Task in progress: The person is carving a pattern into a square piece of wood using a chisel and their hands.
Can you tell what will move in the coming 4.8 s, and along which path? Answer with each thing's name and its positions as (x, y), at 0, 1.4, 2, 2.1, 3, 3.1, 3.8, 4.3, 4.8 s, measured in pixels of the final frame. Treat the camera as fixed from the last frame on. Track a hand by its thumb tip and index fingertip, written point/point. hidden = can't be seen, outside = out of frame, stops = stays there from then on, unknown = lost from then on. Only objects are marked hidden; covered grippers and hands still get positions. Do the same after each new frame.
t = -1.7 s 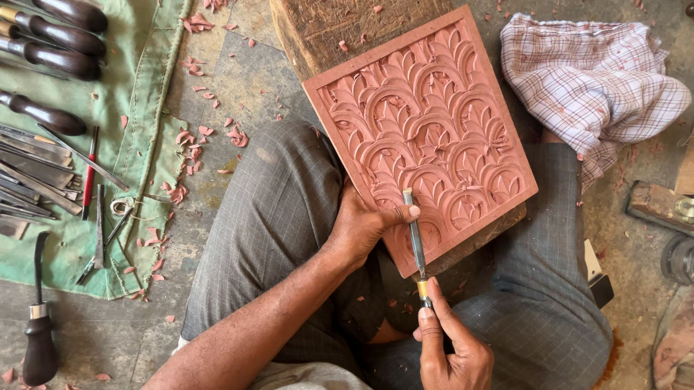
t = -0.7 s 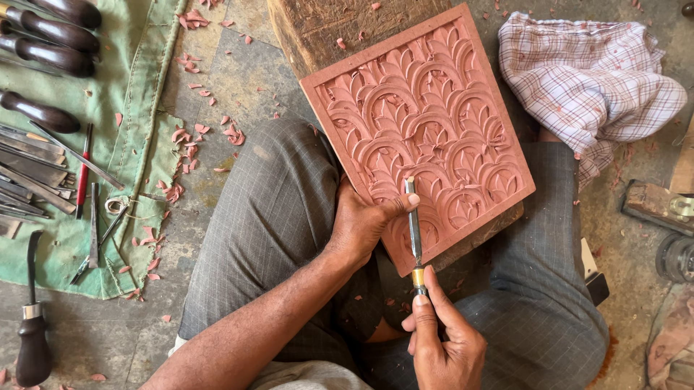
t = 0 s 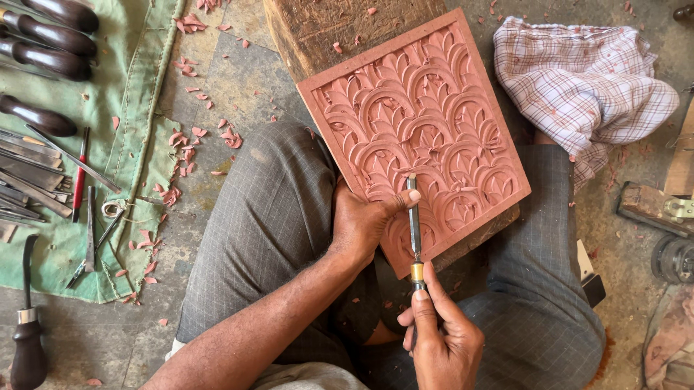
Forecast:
chisel with dark handle and brass ferrule: (416, 255) (417, 256) (420, 253) (421, 253) (447, 260) (435, 262) (426, 261) (433, 262) (432, 259)
left hand: (416, 195)/(389, 164) (417, 200)/(394, 165) (416, 196)/(394, 165) (417, 194)/(398, 174) (411, 148)/(344, 72) (387, 131)/(317, 62) (422, 216)/(341, 117) unknown
right hand: (416, 294)/(423, 264) (415, 301)/(423, 268) (418, 295)/(425, 263) (420, 294)/(426, 263) (445, 309)/(458, 273) (433, 310)/(445, 276) (434, 307)/(438, 275) (441, 304)/(444, 270) (441, 301)/(445, 271)

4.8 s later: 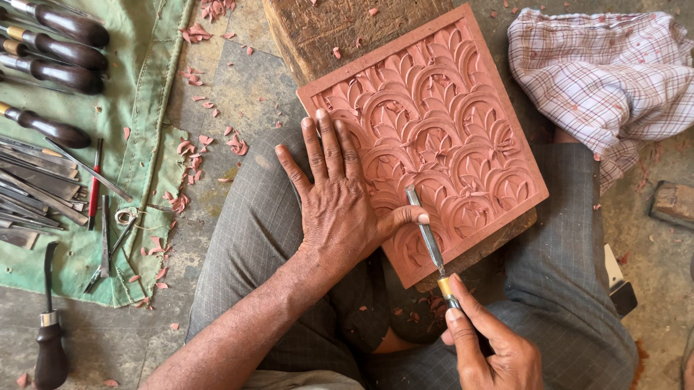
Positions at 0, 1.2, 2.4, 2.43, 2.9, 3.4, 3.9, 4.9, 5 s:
chisel with dark handle and brass ferrule: (440, 268) (441, 256) (429, 262) (429, 263) (449, 253) (419, 266) (416, 263) (420, 256) (426, 254)
right hand: (449, 313)/(454, 281) (452, 304)/(455, 268) (431, 314)/(439, 280) (431, 314)/(439, 279) (466, 301)/(467, 266) (414, 312)/(427, 281) (410, 307)/(423, 276) (415, 300)/(426, 267) (422, 296)/(438, 265)

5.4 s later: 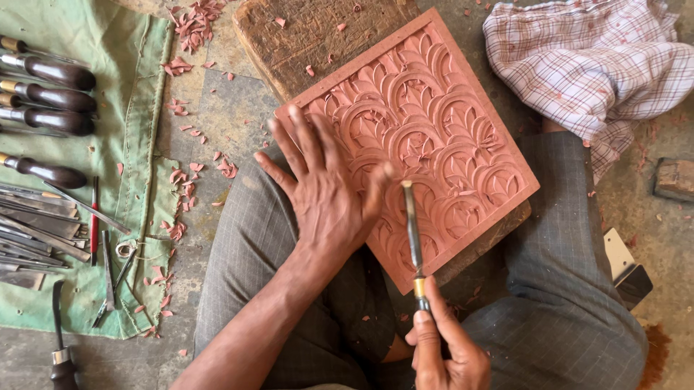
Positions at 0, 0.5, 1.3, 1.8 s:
chisel with dark handle and brass ferrule: (419, 266) (419, 265) (430, 257) (517, 282)
left hand: (398, 176)/(310, 114) (413, 225)/(322, 129) (419, 221)/(318, 129) (438, 298)/(427, 241)
right hand: (420, 315)/(430, 279) (423, 315)/(432, 279) (441, 305)/(447, 269) (511, 340)/(529, 303)

